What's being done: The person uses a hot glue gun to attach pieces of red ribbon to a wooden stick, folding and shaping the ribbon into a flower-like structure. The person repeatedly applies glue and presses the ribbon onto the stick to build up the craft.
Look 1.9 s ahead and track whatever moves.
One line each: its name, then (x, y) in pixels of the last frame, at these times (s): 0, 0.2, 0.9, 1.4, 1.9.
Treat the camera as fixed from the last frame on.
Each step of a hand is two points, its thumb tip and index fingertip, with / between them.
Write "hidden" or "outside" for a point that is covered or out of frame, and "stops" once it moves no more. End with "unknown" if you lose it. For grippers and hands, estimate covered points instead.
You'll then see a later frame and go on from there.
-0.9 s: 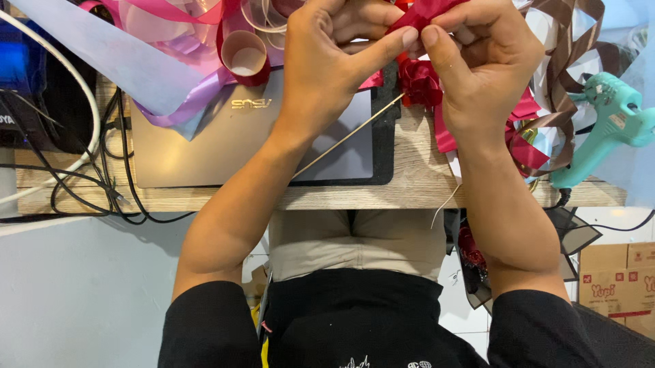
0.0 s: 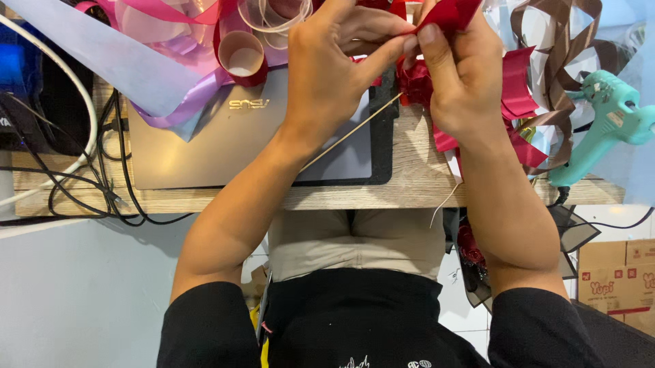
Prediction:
red ribbon piece: (448, 14) (442, 14) outside (442, 79) (426, 73)
teal hot glue gun: (611, 121) (611, 121) (611, 121) (611, 121) outside
left hand: (415, 39)/(399, 21) (413, 36)/(399, 18) (413, 21)/(413, 19) (437, 85)/(442, 83) (428, 81)/(434, 27)
right hand: (425, 23)/(416, 35) (425, 35)/(421, 16) outside outside/(644, 218) (636, 140)/(627, 145)

